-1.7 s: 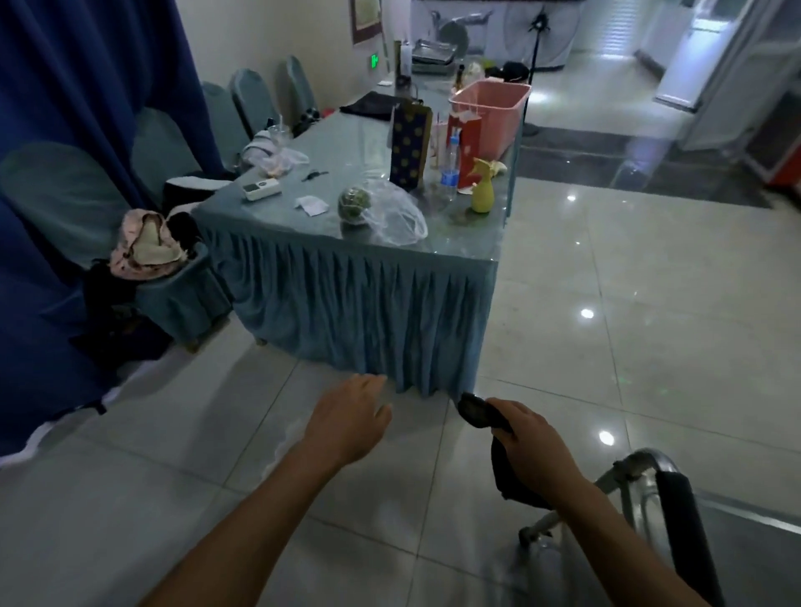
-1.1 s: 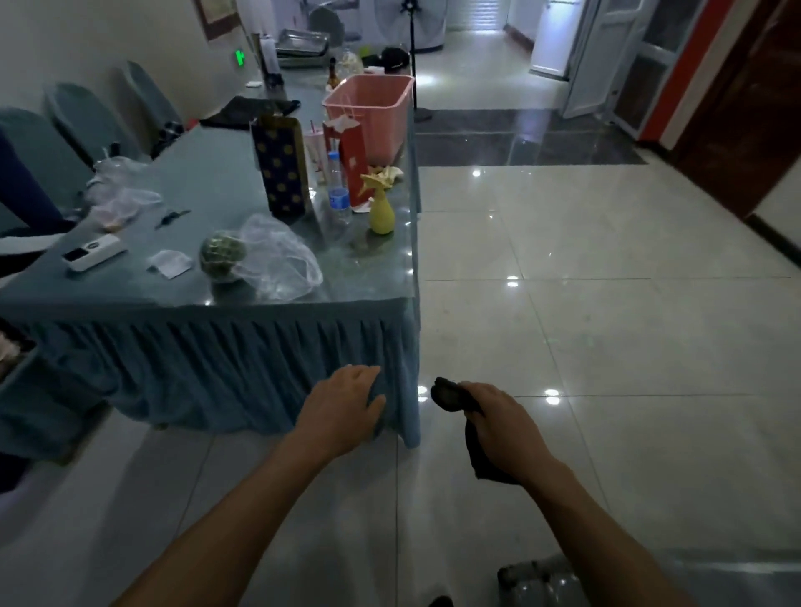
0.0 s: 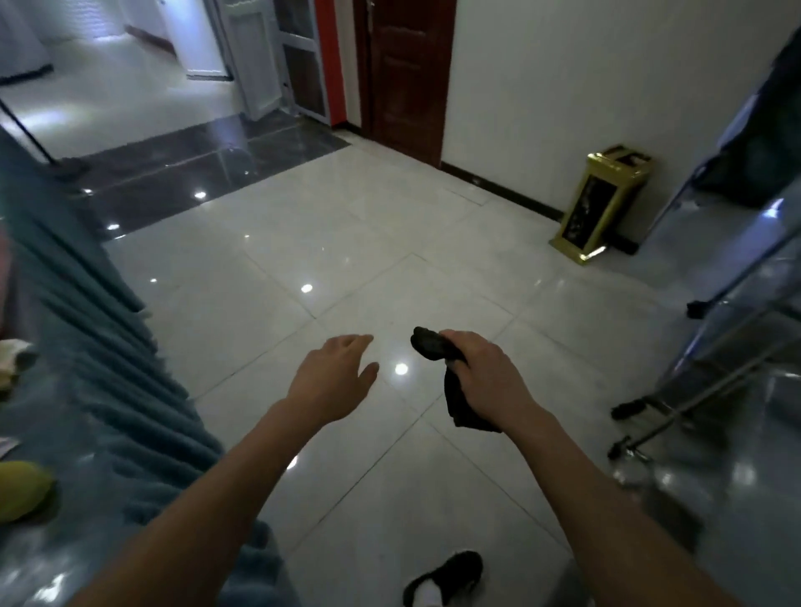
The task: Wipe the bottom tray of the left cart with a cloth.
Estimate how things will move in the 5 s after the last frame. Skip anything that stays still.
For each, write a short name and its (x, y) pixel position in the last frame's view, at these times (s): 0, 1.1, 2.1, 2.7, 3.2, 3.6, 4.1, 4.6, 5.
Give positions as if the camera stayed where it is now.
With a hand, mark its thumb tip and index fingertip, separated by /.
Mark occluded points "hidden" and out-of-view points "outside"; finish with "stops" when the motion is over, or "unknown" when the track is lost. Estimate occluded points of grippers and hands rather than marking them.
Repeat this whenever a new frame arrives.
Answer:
black cloth: (452, 373) (685, 413) (559, 412) (552, 439) (551, 487) (588, 529) (605, 538) (627, 557) (629, 579)
left hand: (377, 360)/(370, 330) (685, 346)/(700, 344) (585, 358)/(602, 370) (580, 395)/(593, 407) (566, 454)/(580, 465) (582, 494)/(600, 507) (603, 505)/(611, 516) (608, 514)/(623, 527) (607, 535)/(623, 550)
right hand: (458, 358)/(440, 335) (694, 408)/(707, 396) (566, 418)/(588, 424) (556, 442)/(570, 452) (553, 489)/(568, 497) (593, 531)/(606, 539) (606, 533)/(623, 546) (630, 550)/(651, 569) (634, 572)/(655, 593)

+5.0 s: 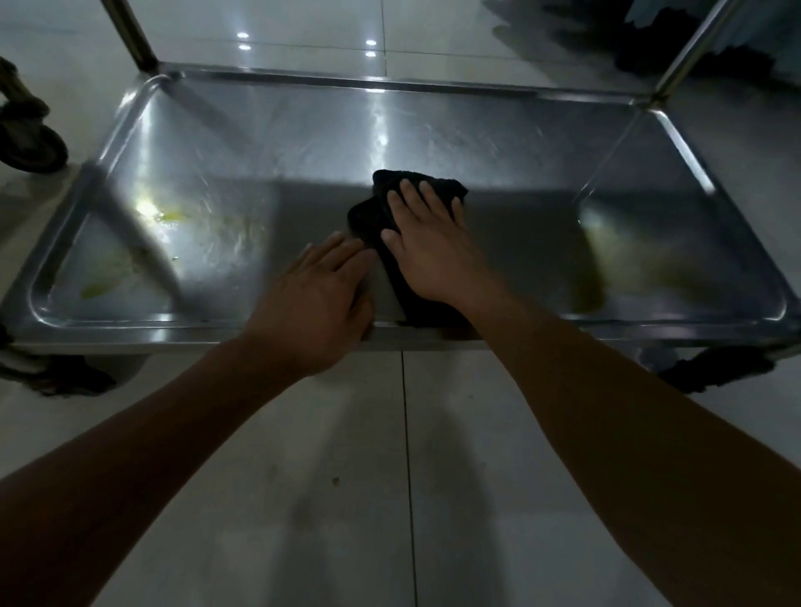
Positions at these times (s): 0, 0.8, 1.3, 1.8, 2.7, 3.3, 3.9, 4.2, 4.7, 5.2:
black cloth: (404, 235) (611, 232) (708, 253) (657, 282) (382, 288) (480, 288) (671, 294) (706, 287) (663, 265) (491, 269)
left hand: (367, 293)/(366, 256) (552, 286)/(541, 259) (623, 299)/(617, 265) (559, 320)/(549, 286) (312, 364)/(310, 321) (390, 350)/(389, 299) (567, 325)/(558, 286) (632, 321)/(611, 285) (582, 318)/(565, 282) (413, 347)/(404, 306)
right hand: (390, 227)/(396, 188) (602, 221)/(612, 188) (699, 244)/(710, 212) (647, 270)/(652, 232) (366, 293)/(367, 241) (467, 294)/(471, 243) (658, 288)/(668, 245) (694, 279)/(705, 239) (652, 263)/(657, 222) (476, 270)/(477, 225)

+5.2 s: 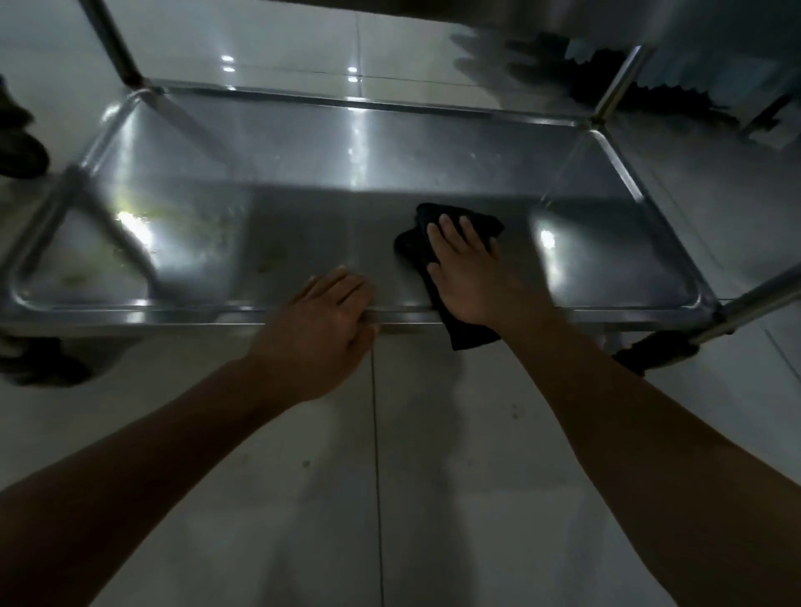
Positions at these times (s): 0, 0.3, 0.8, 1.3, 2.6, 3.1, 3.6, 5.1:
black cloth: (447, 260) (360, 273) (209, 278) (89, 279) (225, 217) (350, 224) (467, 224) (596, 274)
left hand: (372, 321)/(366, 290) (265, 348)/(265, 312) (115, 365)/(127, 316) (37, 367)/(28, 303) (157, 288)/(154, 251) (296, 285)/(285, 243) (417, 261)/(410, 225) (518, 309)/(509, 273)
right hand: (433, 261)/(434, 223) (347, 273)/(345, 230) (193, 280)/(183, 237) (67, 285)/(47, 244) (203, 216)/(204, 178) (333, 218)/(336, 185) (456, 217)/(459, 186) (586, 270)/(586, 235)

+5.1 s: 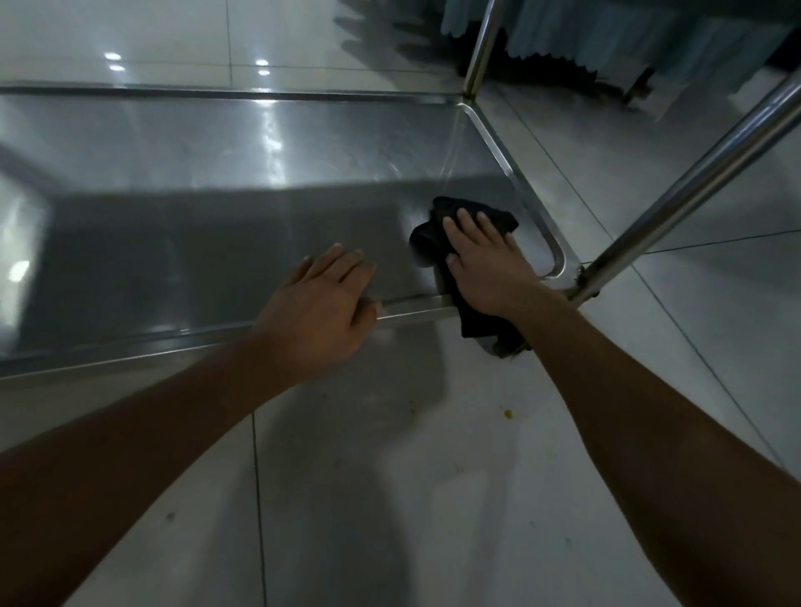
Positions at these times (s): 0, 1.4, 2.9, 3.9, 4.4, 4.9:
black cloth: (464, 254) outside (47, 238) (382, 219) (494, 220) (505, 258)
left hand: (372, 305)/(367, 266) outside outside (300, 267)/(294, 225) (403, 272)/(394, 244) (390, 292)/(384, 259)
right hand: (452, 252)/(450, 214) outside (9, 237)/(8, 192) (365, 210)/(368, 177) (479, 216)/(487, 188) (495, 255)/(500, 218)

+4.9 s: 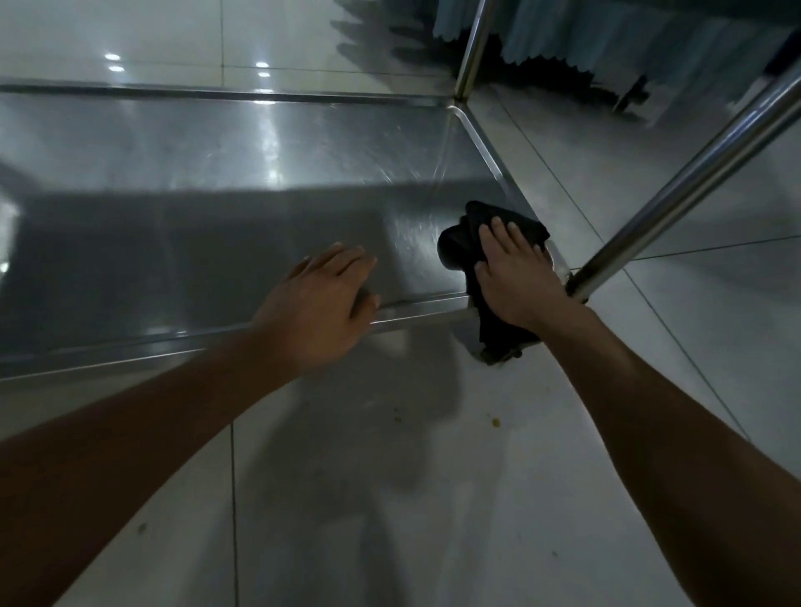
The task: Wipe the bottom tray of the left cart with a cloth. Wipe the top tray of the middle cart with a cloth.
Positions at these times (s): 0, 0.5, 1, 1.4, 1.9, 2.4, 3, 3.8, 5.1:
black cloth: (492, 263) (366, 300) (158, 333) outside outside outside hidden hidden hidden
left hand: (370, 298)/(366, 264) (218, 357)/(232, 311) outside outside outside unknown
right hand: (481, 260)/(487, 223) (349, 310)/(357, 272) (140, 365)/(138, 301) outside outside outside unknown

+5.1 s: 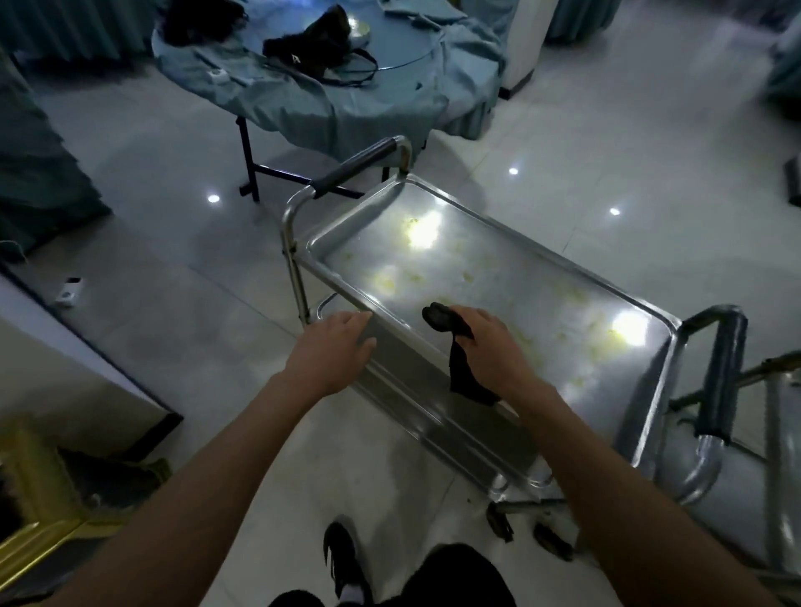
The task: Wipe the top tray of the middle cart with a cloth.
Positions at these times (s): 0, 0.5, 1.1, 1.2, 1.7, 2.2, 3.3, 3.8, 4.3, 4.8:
black cloth: (459, 350) (482, 309) (509, 260) (502, 259) (495, 257) (508, 249) (650, 334) (629, 355) (547, 315) (473, 272)
left hand: (373, 338)/(368, 312) (420, 282)/(419, 265) (459, 245)/(462, 235) (459, 241)/(462, 232) (457, 231)/(463, 226) (476, 242)/(484, 233) (579, 310)/(589, 302) (559, 313)/(570, 305) (493, 286)/(505, 277) (431, 263)/(441, 250)
right hand: (463, 331)/(451, 309) (487, 295)/(483, 278) (513, 255)/(515, 241) (506, 254)/(508, 242) (488, 255)/(501, 247) (500, 250)/(514, 241) (643, 329)/(663, 325) (616, 353)/(638, 346) (531, 315)/(551, 306) (458, 274)/(475, 264)

